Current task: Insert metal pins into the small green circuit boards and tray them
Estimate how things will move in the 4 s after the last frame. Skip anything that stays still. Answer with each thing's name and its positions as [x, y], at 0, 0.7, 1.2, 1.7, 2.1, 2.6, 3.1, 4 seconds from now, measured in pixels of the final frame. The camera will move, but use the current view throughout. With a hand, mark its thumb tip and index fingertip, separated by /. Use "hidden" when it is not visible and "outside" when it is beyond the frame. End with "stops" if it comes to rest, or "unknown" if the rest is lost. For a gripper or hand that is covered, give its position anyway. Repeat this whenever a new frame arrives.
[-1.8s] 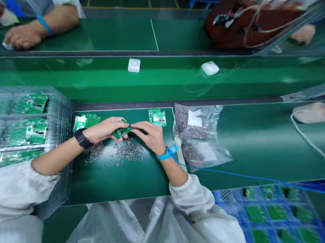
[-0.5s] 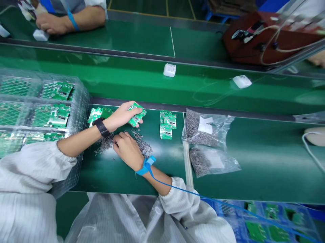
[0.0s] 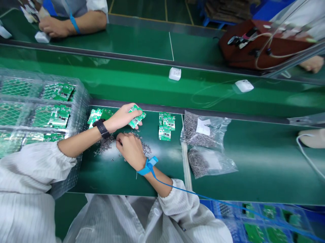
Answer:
small green circuit board: [136, 116] [134, 111] [110, 116] [109, 121] [109, 120] [110, 120] [111, 121] [136, 118]
left hand: [142, 112]/[140, 114] [140, 106]/[138, 109] [117, 126]/[115, 113] [116, 130]/[115, 120] [115, 128]/[113, 118] [115, 127]/[113, 118] [117, 128]/[115, 119] [143, 122]/[140, 115]
right hand: [117, 140]/[116, 142] [113, 134]/[114, 134] [117, 132]/[118, 131] [116, 133]/[117, 131] [117, 133]/[115, 134] [117, 133]/[115, 134] [118, 131]/[117, 132] [143, 125]/[144, 121]

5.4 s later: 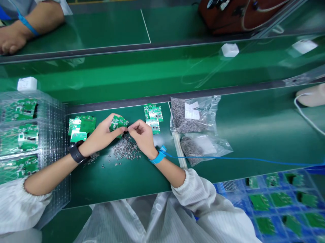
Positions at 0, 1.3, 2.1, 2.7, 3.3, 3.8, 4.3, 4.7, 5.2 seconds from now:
small green circuit board: [118, 124] [128, 128] [160, 118] [159, 120] stops
small green circuit board: [88, 124] [88, 124] [91, 122] [104, 123] [105, 115] [115, 127] [115, 128] stops
left hand: [125, 127]/[124, 122] [129, 135]/[134, 122] [94, 126]/[92, 113] [108, 121]/[112, 113] [111, 121]/[118, 111] [120, 130]/[128, 120] [121, 133]/[128, 125] [121, 133]/[130, 124] [115, 133]/[125, 128]
right hand: [129, 128]/[130, 131] [133, 123]/[135, 127] [160, 114]/[158, 107] [126, 127]/[125, 130] [125, 127]/[124, 124] [124, 127]/[125, 126] [124, 128]/[126, 126] [124, 127]/[126, 127] [122, 130]/[124, 129]

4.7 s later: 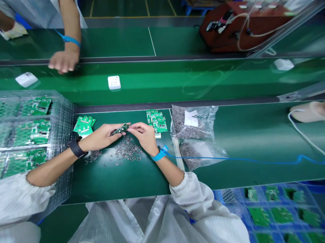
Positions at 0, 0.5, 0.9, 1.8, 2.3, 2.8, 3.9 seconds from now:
small green circuit board: [121, 129] [120, 129] [109, 116] [114, 120] [112, 119] [116, 122] [123, 130]
left hand: [125, 133]/[133, 126] [119, 133]/[128, 129] [116, 121]/[118, 115] [115, 124]/[121, 118] [115, 123]/[120, 117] [119, 126]/[123, 120] [126, 135]/[134, 126]
right hand: [128, 128]/[130, 128] [125, 131]/[128, 130] [113, 145]/[114, 147] unknown

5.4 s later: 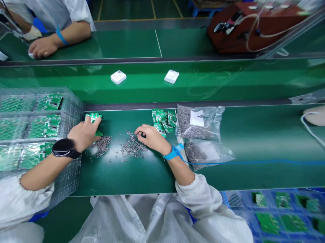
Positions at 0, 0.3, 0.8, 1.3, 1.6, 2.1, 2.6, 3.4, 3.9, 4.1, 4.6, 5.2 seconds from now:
small green circuit board: [93, 121] [93, 121] [108, 125] [123, 123] [125, 126] [125, 133] [125, 133] [126, 127] [128, 129] [130, 129] [131, 130] [116, 117]
left hand: [101, 134]/[99, 119] [100, 136]/[98, 120] [114, 133]/[111, 118] [121, 114]/[134, 120] [130, 117]/[129, 129] [131, 127]/[125, 127] [129, 134]/[129, 120] [129, 129]/[128, 126] [128, 131]/[132, 127] [127, 131]/[132, 126] [119, 133]/[130, 130] [120, 115]/[124, 115]
right hand: [140, 135]/[136, 136] [139, 135]/[138, 137] [139, 130]/[139, 131] [136, 128]/[137, 127] [136, 127]/[137, 126] [134, 128]/[135, 127] [133, 131]/[132, 131] [133, 129]/[134, 128] [134, 127]/[136, 127] [135, 128]/[136, 128] [133, 129]/[135, 130] [121, 139]/[121, 140]

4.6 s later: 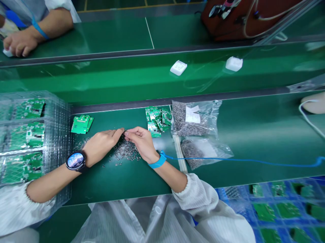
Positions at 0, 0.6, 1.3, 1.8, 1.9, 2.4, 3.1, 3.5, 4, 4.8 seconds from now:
small green circuit board: [123, 133] [105, 121] [105, 120] [105, 120] [105, 120] [118, 125] [121, 127] [121, 127] [142, 120] [143, 121]
small green circuit board: [80, 124] [80, 124] [80, 124] [80, 124] [80, 124] [80, 124] [80, 124] [80, 124] [80, 124] [96, 127]
left hand: [111, 137]/[123, 132] [109, 119]/[114, 117] [109, 117]/[113, 118] [110, 118]/[112, 118] [110, 117]/[111, 116] [123, 130]/[128, 119] [123, 132]/[129, 117] [123, 132]/[129, 117] [111, 123]/[110, 115] [86, 123]/[87, 113]
right hand: [125, 132]/[128, 133] [113, 144]/[113, 145] [87, 169]/[89, 168] [82, 169]/[82, 171] [93, 155]/[93, 158] [125, 123]/[128, 126] [126, 124]/[129, 126] [125, 124]/[129, 126] [142, 114]/[140, 112] [114, 135]/[108, 138]

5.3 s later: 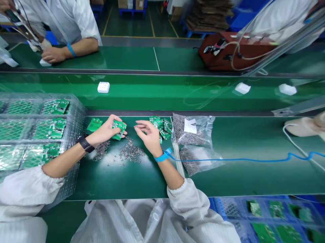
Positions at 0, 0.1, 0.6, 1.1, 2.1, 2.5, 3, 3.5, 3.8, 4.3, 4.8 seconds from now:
small green circuit board: [118, 130] [120, 131] [122, 135] [121, 136] [120, 137] [119, 137] [120, 136] [115, 128] stops
left hand: [123, 128]/[121, 121] [124, 130]/[123, 124] [128, 133]/[126, 127] [128, 133]/[127, 130] [126, 136]/[126, 132] [126, 134]/[125, 130] [130, 129]/[126, 129] [125, 123]/[119, 121] [125, 123]/[119, 121] [126, 123]/[121, 121] [125, 120]/[120, 119]
right hand: [135, 128]/[133, 123] [134, 129]/[132, 127] [133, 131]/[131, 128] [132, 135]/[127, 135] [130, 137]/[126, 137] [130, 138]/[125, 138] [133, 133]/[130, 129] [122, 147]/[116, 148] [106, 158]/[104, 159] [105, 157]/[103, 157] [111, 154]/[107, 152]

